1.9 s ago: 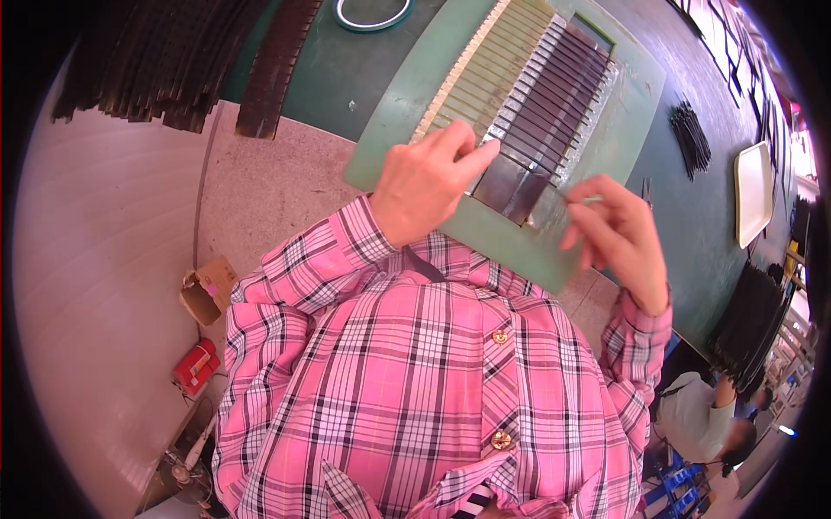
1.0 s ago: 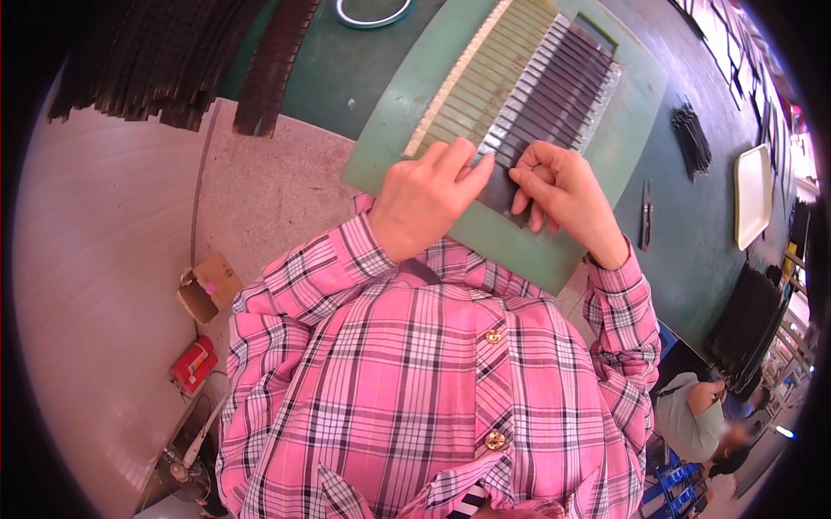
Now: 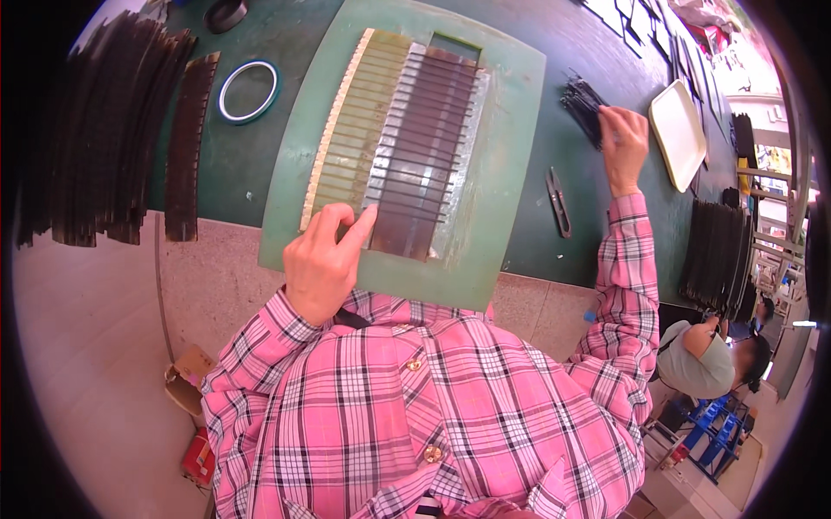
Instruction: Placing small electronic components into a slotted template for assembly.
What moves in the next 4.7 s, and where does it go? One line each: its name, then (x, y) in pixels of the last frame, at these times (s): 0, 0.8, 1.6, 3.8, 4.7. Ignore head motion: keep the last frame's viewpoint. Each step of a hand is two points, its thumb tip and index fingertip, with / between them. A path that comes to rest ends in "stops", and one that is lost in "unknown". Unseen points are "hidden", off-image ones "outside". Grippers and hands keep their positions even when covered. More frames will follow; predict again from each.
small bunch of thin black components: (601, 127) (436, 231) (429, 205) (428, 201) (589, 117)
left hand: (350, 239)/(374, 208) (432, 244)/(426, 231) (369, 216)/(363, 212) (356, 223)/(361, 205) (358, 250)/(379, 220)
right hand: (602, 114)/(602, 109) (449, 244)/(447, 253) (427, 220)/(434, 231) (439, 213)/(443, 225) (587, 125)/(585, 126)

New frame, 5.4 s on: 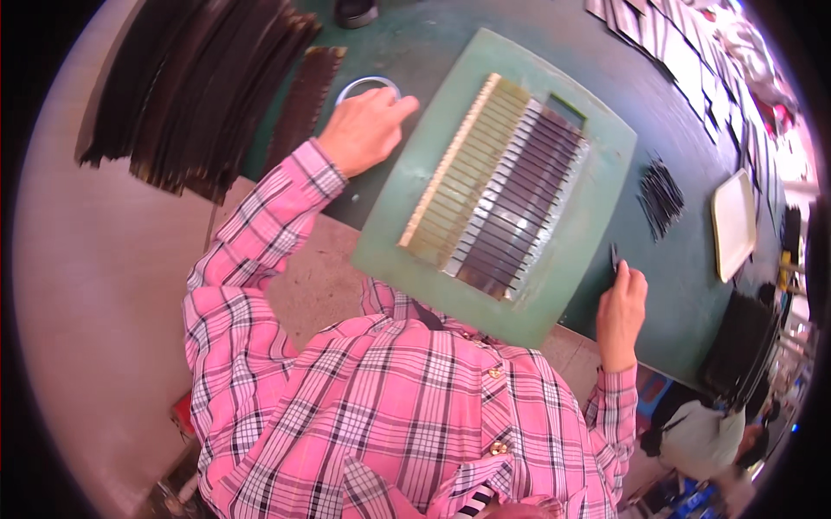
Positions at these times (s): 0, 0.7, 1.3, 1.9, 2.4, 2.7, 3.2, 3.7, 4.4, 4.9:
teal tape roll: (367, 96) (505, 275) (495, 276) (439, 386) (438, 381) (443, 386) (443, 379) (443, 372) (439, 367) (436, 353)
black thread snips: (614, 263) (617, 243) (575, 242) (594, 100) (585, 107) (580, 106) hidden hidden hidden hidden
left hand: (394, 121)/(409, 108) (536, 235)/(543, 243) (493, 267)/(501, 229) (425, 467)/(451, 412) (421, 465)/(457, 430) (418, 468)/(459, 438) (415, 464)/(458, 432) (411, 456)/(455, 429) (411, 453)/(452, 428) (413, 436)/(452, 413)
right hand: (617, 290)/(625, 260) (578, 227)/(561, 224) (558, 227)/(565, 219) (564, 106)/(566, 107) (558, 115)/(561, 117) (559, 117)/(570, 118) (597, 128)/(586, 113) (592, 176)/(561, 129) (579, 184)/(553, 138) (580, 198)/(553, 148)

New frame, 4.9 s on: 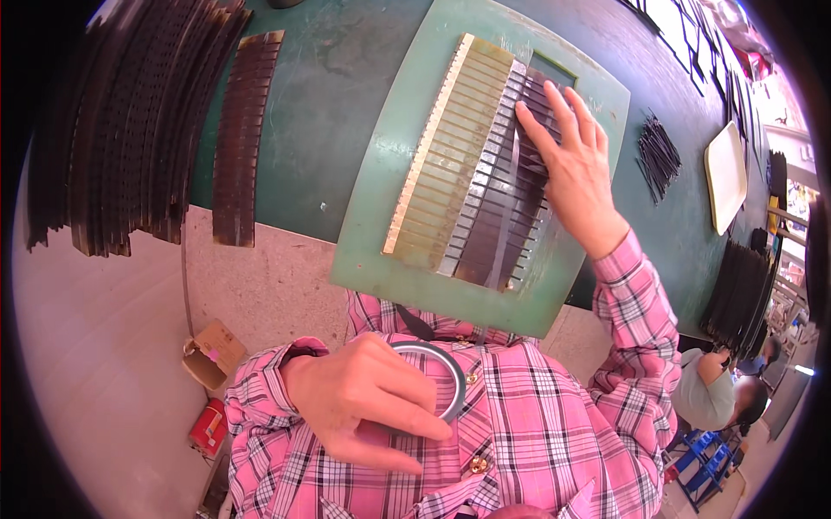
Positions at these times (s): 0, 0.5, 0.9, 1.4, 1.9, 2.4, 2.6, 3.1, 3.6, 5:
teal tape roll: (421, 384) (416, 372) (414, 360) (412, 353) (416, 339) (413, 329) (413, 328) (417, 328) (417, 327) (403, 333)
black thread snips: hidden hidden hidden hidden (506, 222) (502, 248) (505, 251) hidden hidden (537, 207)
left hand: (414, 462)/(448, 436) (416, 435)/(449, 410) (420, 420)/(452, 395) (418, 399)/(443, 378) (429, 377)/(437, 363) (417, 365)/(432, 353) (419, 367)/(437, 354) (415, 365)/(433, 349) (415, 364)/(433, 349) (429, 315)/(429, 287)
right hand: (560, 159)/(524, 107) (552, 170)/(516, 123) (551, 181)/(517, 127) (549, 183)/(517, 127) (517, 195)/(504, 147) (516, 220)/(499, 172) (516, 227)/(500, 176) (500, 254)/(482, 209) (498, 269)/(480, 220) (515, 219)/(528, 174)

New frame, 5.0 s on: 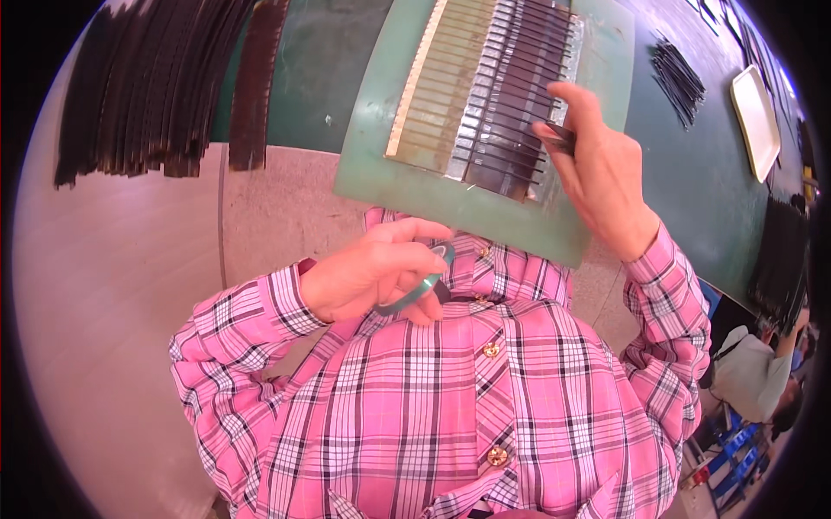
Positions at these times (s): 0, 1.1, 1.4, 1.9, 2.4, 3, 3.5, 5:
teal tape roll: (415, 282) (442, 274) (446, 275) (431, 298) (454, 339) (458, 337) (454, 329) (455, 304)
black thread snips: (561, 138) (566, 175) (567, 204) (665, 28) (611, 20) (614, 26) hidden hidden
left hand: (442, 253)/(448, 235) (493, 224)/(496, 237) (479, 230)/(493, 238) (422, 408)/(463, 296) (418, 460)/(482, 385) (418, 461)/(482, 392) (411, 449)/(485, 391) (440, 390)/(499, 341)
right hand: (539, 153)/(545, 103) (538, 209)/(529, 196) (528, 208)/(534, 193) (639, 30)/(643, 31) (585, 31)/(590, 35) (593, 31)/(598, 26) (615, 97)/(587, 37) (593, 141)/(575, 86)

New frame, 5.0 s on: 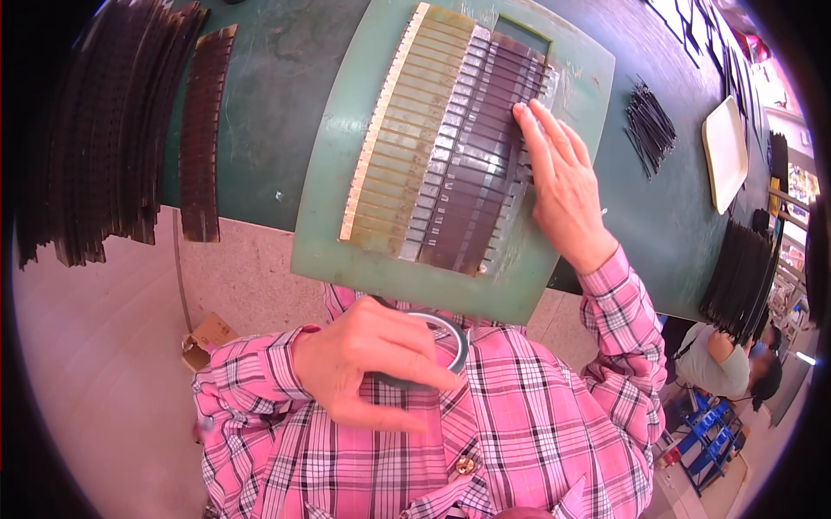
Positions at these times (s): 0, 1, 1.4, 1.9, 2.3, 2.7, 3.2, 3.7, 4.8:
teal tape roll: (421, 350) (423, 277) (424, 260) (430, 260) (446, 283) (439, 290) (438, 288) (443, 288) (412, 335)
black thread snips: hidden hidden (547, 210) hidden hidden hidden hidden hidden (501, 297)
left hand: (419, 423)/(463, 379) (455, 211)/(469, 183) (471, 198)/(490, 172) (466, 196)/(485, 167) (450, 223)/(459, 200) (433, 242)/(439, 223) (427, 250)/(434, 232) (432, 252)/(438, 236) (435, 276)/(445, 267)
right hand: (543, 162)/(525, 110) (517, 198)/(508, 146) (545, 209)/(537, 144) (514, 210)/(503, 162) (508, 225)/(500, 176) (500, 243)/(491, 195) (491, 267)/(475, 222) (488, 275)/(470, 233) (499, 256)/(478, 217)

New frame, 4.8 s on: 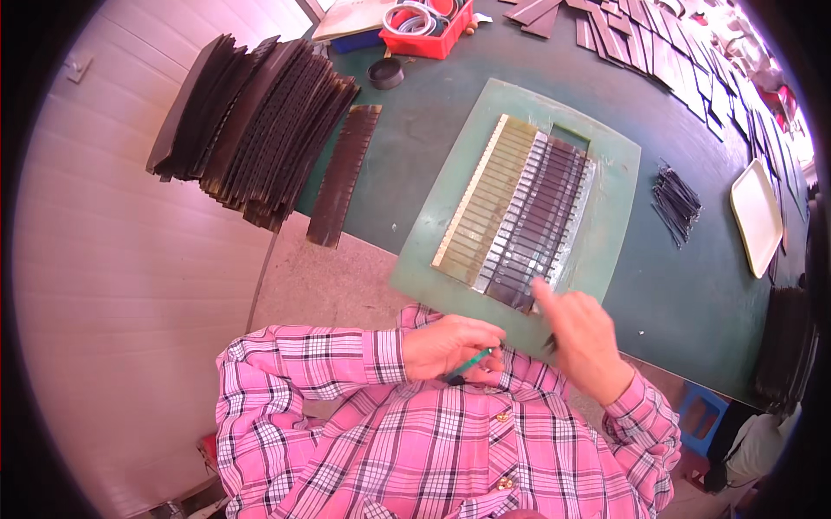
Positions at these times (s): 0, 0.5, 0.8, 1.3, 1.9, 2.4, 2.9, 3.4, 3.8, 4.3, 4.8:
dark brown notched strip: (538, 226) (538, 226) (538, 226) (538, 226) (534, 249) (523, 265) (541, 259) (605, 119) (575, 92) stops
dark brown notched strip: (343, 173) (343, 173) (343, 173) (343, 173) (343, 173) (343, 173) (343, 173) (343, 173) (343, 173) (307, 196) (312, 219)
teal tape roll: (470, 365) (476, 344) (479, 345) (420, 165) (396, 176) stops
black thread snips: (552, 341) (541, 311) (529, 306) (644, 314) (655, 335) stops
left hand: (498, 334)/(507, 336) (489, 304)/(509, 319) (496, 303)/(516, 318) (443, 197)/(451, 183) (531, 179)/(551, 171) (555, 179)/(553, 173) (577, 165)/(550, 168) (532, 29)/(532, 37) (505, 51)/(490, 58) (316, 241)/(287, 215) (303, 261)/(294, 230)
right hand: (556, 329)/(542, 289) (550, 325)/(551, 301) (547, 329)/(541, 301) (644, 315)/(652, 297) (480, 348)/(472, 331) (468, 368)/(461, 354) (460, 383)/(454, 367) (484, 384)/(483, 374) (486, 375)/(478, 365) (497, 364)/(487, 357) (504, 348)/(497, 335)

